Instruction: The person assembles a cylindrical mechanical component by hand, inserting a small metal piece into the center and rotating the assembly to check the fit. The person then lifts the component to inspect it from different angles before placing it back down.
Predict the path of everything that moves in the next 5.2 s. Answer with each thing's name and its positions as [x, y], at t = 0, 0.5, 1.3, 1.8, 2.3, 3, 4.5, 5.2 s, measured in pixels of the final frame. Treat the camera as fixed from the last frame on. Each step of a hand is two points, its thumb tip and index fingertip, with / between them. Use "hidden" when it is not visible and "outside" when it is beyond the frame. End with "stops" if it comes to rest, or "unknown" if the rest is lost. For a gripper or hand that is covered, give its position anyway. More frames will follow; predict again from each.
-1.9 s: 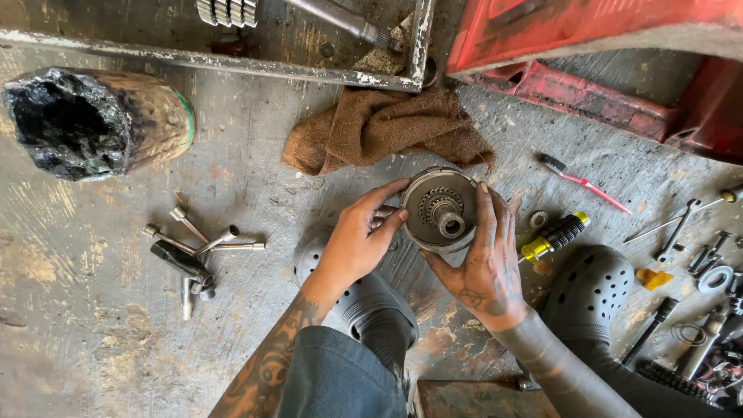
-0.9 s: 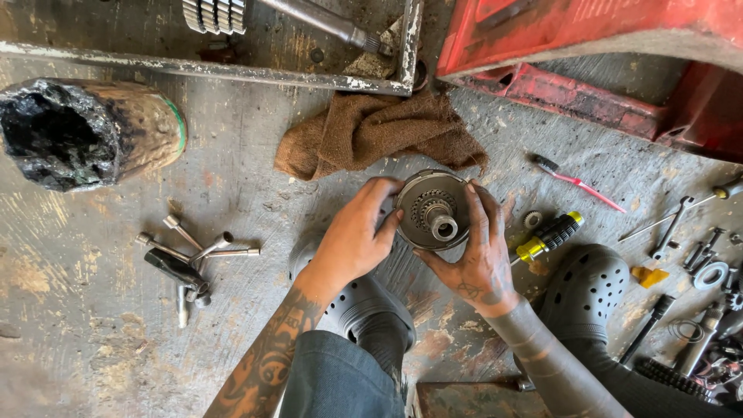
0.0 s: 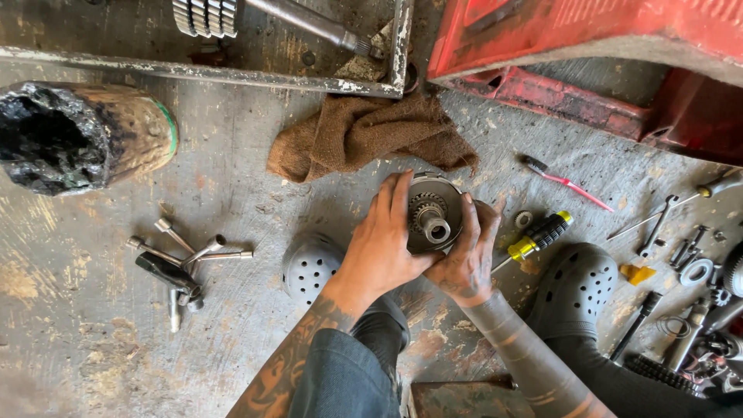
left hand: [430, 254]/[407, 168] [432, 256]/[411, 169] [427, 254]/[414, 164] [428, 257]/[423, 164] [428, 257]/[430, 168] [424, 263]/[411, 167] [413, 252]/[401, 165] [432, 248]/[406, 171]
right hand: [440, 244]/[465, 190] [444, 256]/[491, 183] [460, 224]/[442, 202] [463, 232]/[453, 200] [457, 232]/[472, 210] [455, 232]/[463, 228] [456, 213]/[434, 185] [449, 194]/[441, 176]

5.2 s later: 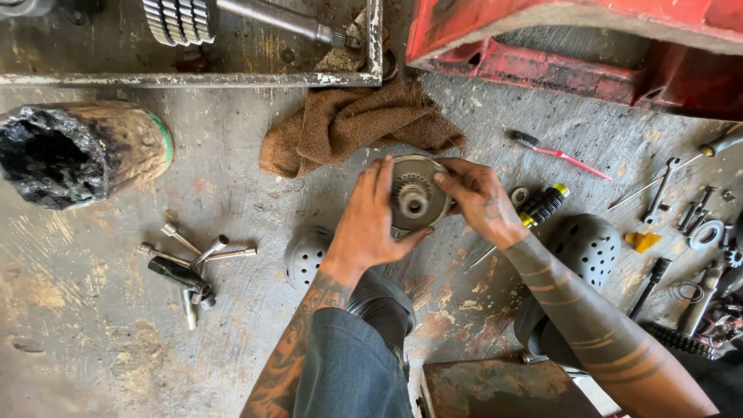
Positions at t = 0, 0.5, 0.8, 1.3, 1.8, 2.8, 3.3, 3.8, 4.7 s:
round metal clutch drum with geared shaft: [414, 195] [429, 203] [428, 203] [432, 207] [438, 215] [407, 206] [409, 203] [413, 206] [408, 210]
thin metal snap ring: [416, 193] [429, 202] [427, 202] hidden hidden [407, 202] [408, 200] hidden hidden
left hand: [424, 231]/[390, 157] [434, 241]/[411, 163] [437, 240]/[406, 165] [432, 243]/[418, 164] [437, 256]/[438, 171] [417, 244]/[383, 173] [420, 239]/[378, 176] [411, 246]/[392, 170] [415, 243]/[397, 173]
right hand: [434, 176]/[427, 160] [451, 186]/[441, 176] [450, 186]/[443, 172] [438, 241]/[437, 152] [418, 265]/[439, 162] [388, 213]/[404, 163] [388, 202]/[416, 164] [393, 248]/[417, 152] [410, 221]/[415, 167]

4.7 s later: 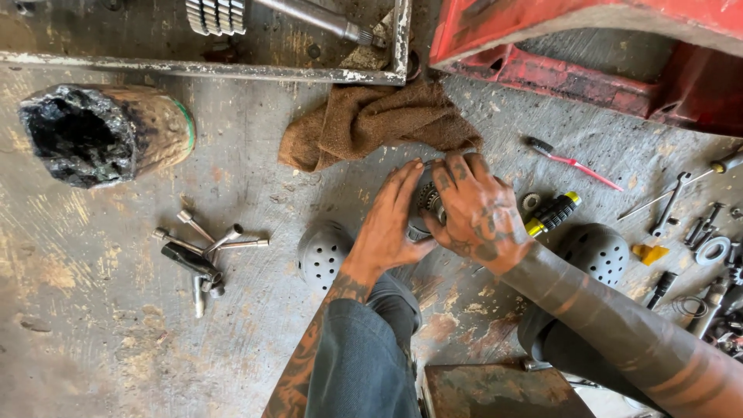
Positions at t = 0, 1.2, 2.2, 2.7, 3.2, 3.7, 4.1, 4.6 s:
round metal clutch drum with geared shaft: [428, 203] [429, 194] [439, 196] [446, 193] [446, 193] [432, 200] [428, 196] [426, 194]
thin metal snap ring: hidden hidden [436, 216] [434, 212] [437, 208] [429, 197] stops
left hand: [433, 237]/[419, 166] [434, 234]/[419, 157] [407, 227]/[396, 184] [405, 226]/[397, 215] [407, 227]/[402, 212] [406, 205]/[404, 189] [395, 191]/[384, 160] [394, 190]/[398, 163]
right hand: [430, 215]/[438, 162] [433, 200]/[433, 162] [424, 253]/[473, 169] [437, 243]/[510, 184] [446, 251]/[503, 199] [434, 250]/[438, 156] [426, 233]/[432, 137] [419, 238]/[428, 145]

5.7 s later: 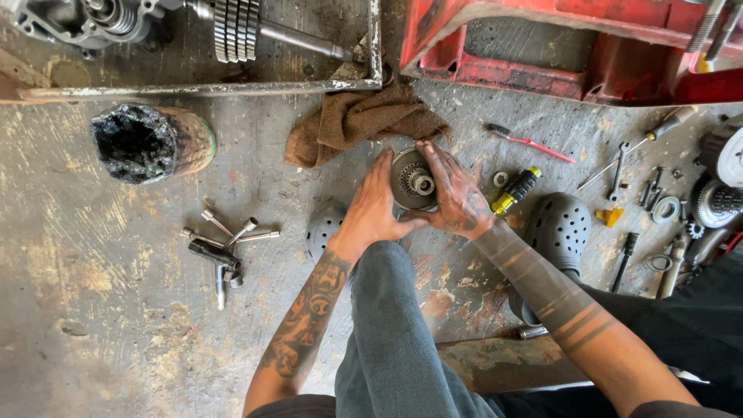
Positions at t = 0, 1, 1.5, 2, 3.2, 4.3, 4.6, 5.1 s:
left hand: [421, 223]/[392, 150] [424, 234]/[419, 146] [424, 208]/[421, 143] [430, 204]/[424, 144] [429, 200]/[421, 143] [411, 204]/[410, 149] [420, 208]/[408, 153] [419, 214]/[405, 151]
right hand: [407, 221]/[429, 142] [419, 211]/[433, 138] [452, 196]/[439, 169] [437, 192]/[425, 181] [436, 181]/[430, 178] [406, 193]/[407, 151] [389, 193]/[405, 149] [394, 192]/[410, 145]

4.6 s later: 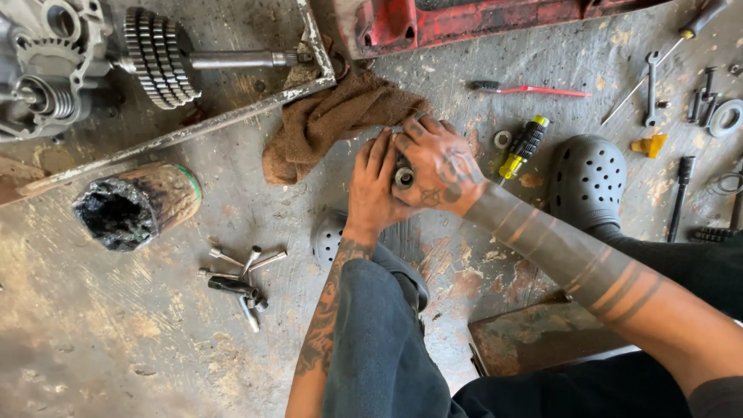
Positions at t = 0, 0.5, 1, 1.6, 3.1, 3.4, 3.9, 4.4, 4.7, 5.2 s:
left hand: [427, 194]/[398, 138] [428, 199]/[395, 137] [429, 196]/[401, 140] [423, 187]/[401, 135] [416, 199]/[409, 137] [420, 201]/[411, 135] [422, 204]/[415, 143] [422, 201]/[414, 147] [421, 200]/[404, 158] [423, 196]/[380, 149]
right hand: [388, 185]/[396, 134] [393, 183]/[402, 128] [394, 181]/[400, 129] [428, 176]/[437, 122] [398, 194]/[414, 133] [404, 193]/[413, 137] [405, 185]/[411, 134] [408, 180]/[416, 137] [406, 178]/[420, 134] [405, 176]/[422, 140]

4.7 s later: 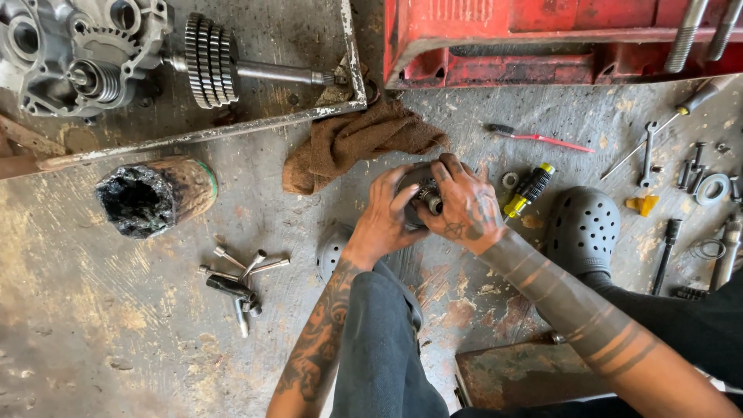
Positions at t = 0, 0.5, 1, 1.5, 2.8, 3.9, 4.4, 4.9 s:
round metal clutch drum with geared shaft: [424, 197] [422, 196] [426, 197] [421, 197] [422, 197] [432, 186] [436, 180] [431, 178]
left hand: [426, 225]/[419, 184] [430, 221]/[395, 172] [425, 224]/[406, 174] [432, 226]/[404, 172] [420, 228]/[408, 172] [436, 227]/[407, 165] [440, 222]/[407, 163] [441, 216]/[406, 166]
right hand: [417, 202]/[434, 163] [416, 200]/[435, 168] [419, 213]/[427, 161] [416, 205]/[417, 166] [418, 226]/[420, 173] [412, 192]/[443, 160] [412, 189]/[448, 160] [406, 188]/[446, 157]

